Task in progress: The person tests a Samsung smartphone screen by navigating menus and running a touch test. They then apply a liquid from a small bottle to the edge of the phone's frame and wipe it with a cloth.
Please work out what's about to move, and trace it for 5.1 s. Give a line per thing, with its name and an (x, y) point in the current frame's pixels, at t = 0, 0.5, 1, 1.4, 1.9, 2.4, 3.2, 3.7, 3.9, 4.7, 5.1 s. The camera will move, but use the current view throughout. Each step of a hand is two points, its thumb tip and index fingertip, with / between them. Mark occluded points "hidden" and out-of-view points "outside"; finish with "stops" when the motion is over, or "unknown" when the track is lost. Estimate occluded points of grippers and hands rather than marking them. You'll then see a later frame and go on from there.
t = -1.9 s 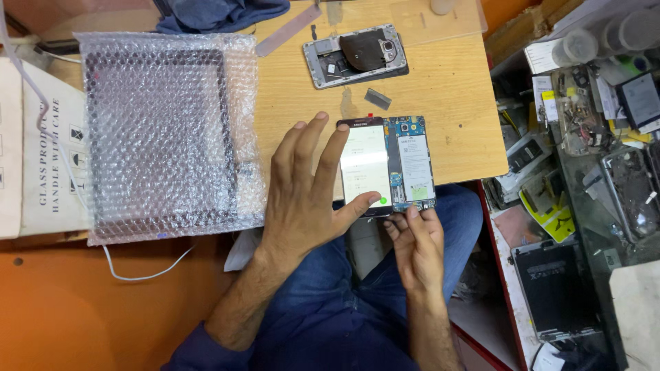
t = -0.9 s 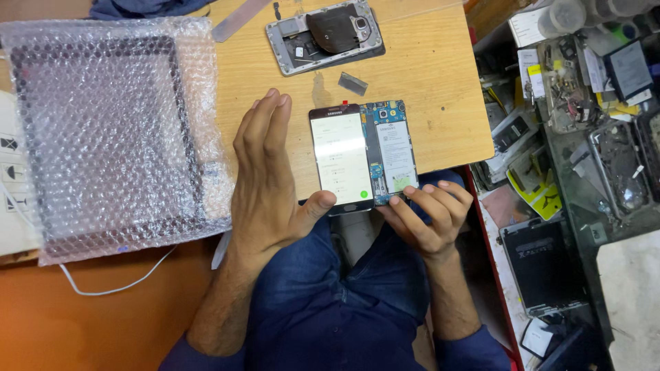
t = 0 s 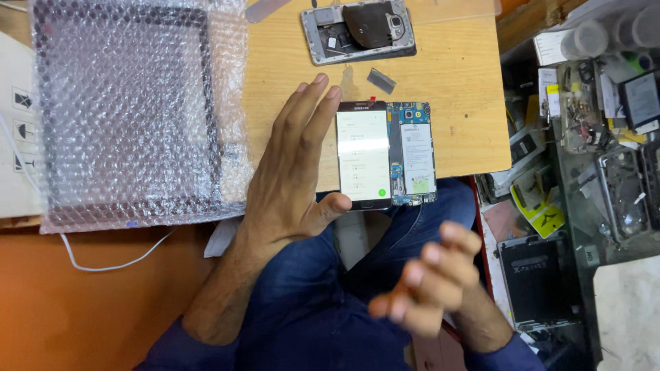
left hand: (351, 206)/(328, 103) (345, 216)/(320, 107) (349, 240)/(325, 132) (352, 237)/(327, 129) (355, 235)/(331, 128) (356, 229)/(334, 124) (351, 169)/(321, 109) (325, 148)/(332, 119) (325, 149)/(331, 118) (343, 148)/(305, 96) (346, 159)/(298, 97)
right hand: (374, 297)/(402, 286) (382, 204)/(394, 201) (391, 193)/(394, 191) (393, 192)/(394, 190) (400, 200)/(399, 198) (421, 202)/(434, 200) (472, 237)/(483, 228) (411, 207)/(430, 185) (392, 203)/(410, 177) (384, 206)/(386, 164) (381, 207)/(380, 172)

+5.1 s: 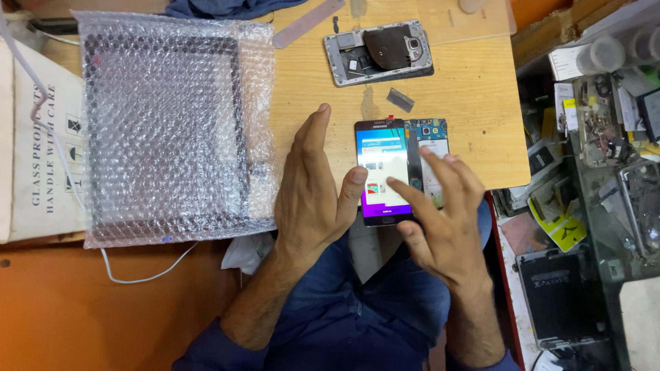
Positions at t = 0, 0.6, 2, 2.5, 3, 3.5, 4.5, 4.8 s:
left hand: (366, 170)/(320, 110) (369, 169)/(323, 109) (370, 168)/(326, 111) (370, 169)/(327, 113) (369, 169)/(325, 114) (368, 169)/(327, 113) (366, 224)/(344, 173) (382, 234)/(342, 174)
right hand: (399, 216)/(396, 181) (409, 213)/(404, 176) (404, 210)/(394, 170) (411, 212)/(400, 169) (426, 216)/(409, 171) (472, 219)/(443, 177) (406, 203)/(392, 181) (411, 193)/(396, 170)

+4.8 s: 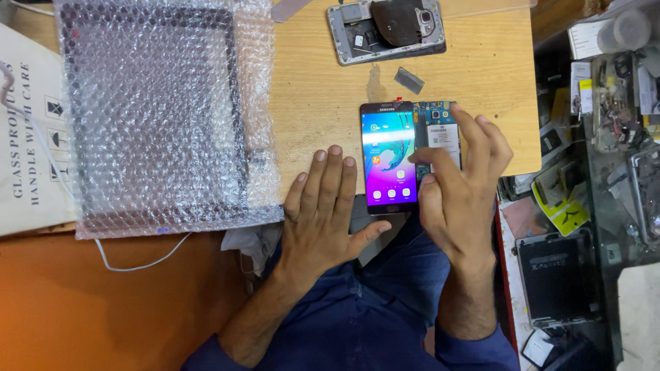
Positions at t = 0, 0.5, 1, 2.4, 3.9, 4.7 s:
right hand: (422, 181)/(407, 156) (432, 161)/(416, 129) (438, 211)/(420, 185) (422, 203)/(411, 169) (457, 168)/(448, 140) (440, 209)/(461, 161)

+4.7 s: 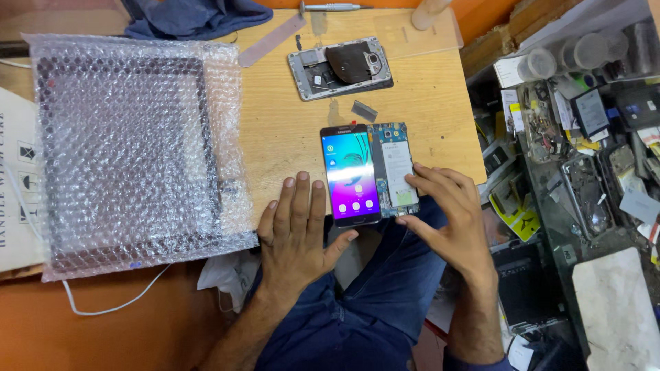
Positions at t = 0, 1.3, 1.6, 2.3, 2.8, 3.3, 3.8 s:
thin pale blue pry card: hidden outside outside (572, 259) (397, 92) (368, 85) (362, 87)
left hand: (355, 232)/(317, 184) (331, 228)/(311, 193) (330, 226)/(300, 182) (349, 206)/(331, 167) (329, 195)/(311, 165) stops
right hand: (399, 223)/(410, 177) (571, 316)/(574, 316) outside unknown

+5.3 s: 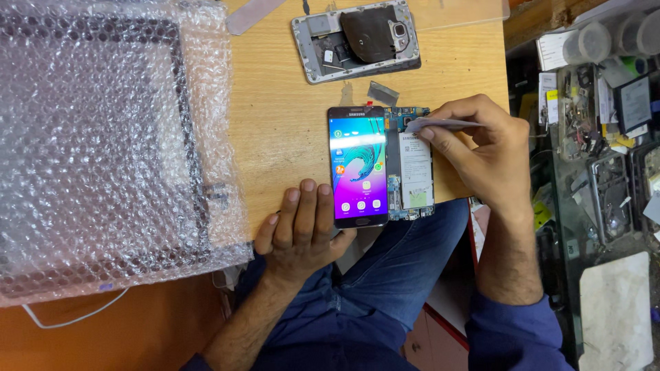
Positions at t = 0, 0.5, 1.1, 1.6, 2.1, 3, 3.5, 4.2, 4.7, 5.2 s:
black Samsung display panel: (358, 167) (358, 167) (358, 167) (358, 167) (358, 167) (358, 167) (358, 167) (355, 162) (342, 191) (92, 163)
phone chassis with circuit board and battery: (409, 164) (409, 164) (409, 164) (409, 164) (409, 164) (409, 164) (409, 164) (409, 164) (409, 164) (383, 160)
thin pale blue pry card: (443, 124) (432, 128) (436, 127) (482, 77) (445, 49) (387, 6) stops
left hand: (346, 212)/(326, 186) (345, 214)/(326, 186) (348, 214)/(326, 185) (346, 215)/(326, 187) (344, 210)/(326, 184) (345, 212)/(328, 183) (350, 213)/(326, 183) (356, 222)/(339, 196) (321, 251)/(335, 233) (111, 232)/(116, 214)
right hand: (427, 130)/(434, 115) (421, 134)/(427, 121) (417, 131)/(425, 120) (466, 72)/(473, 69) unknown

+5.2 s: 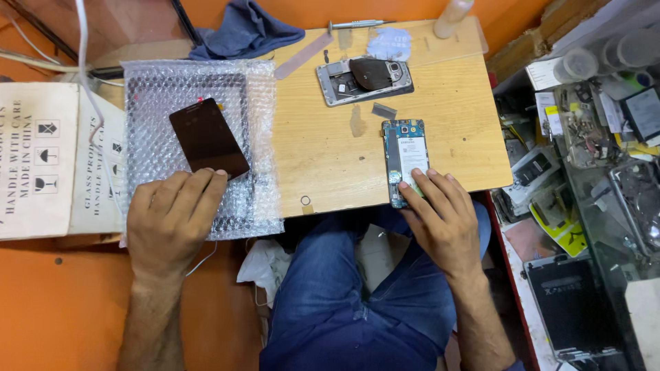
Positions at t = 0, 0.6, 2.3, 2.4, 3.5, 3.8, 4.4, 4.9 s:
phone chassis with circuit board and battery: (406, 162) (424, 174) (402, 144) (407, 145) (408, 146) (405, 149) stops
small squeeze bottle with green nozzle: (453, 16) (453, 16) hidden hidden (472, 135) (458, 131) (449, 128) (450, 127)
left hand: (214, 183)/(218, 169) (349, 225)/(341, 197) (381, 165)/(367, 147) (379, 165)/(368, 148) (379, 166)/(361, 158) stops
right hand: (405, 209)/(405, 184) (468, 194)/(466, 179) unknown

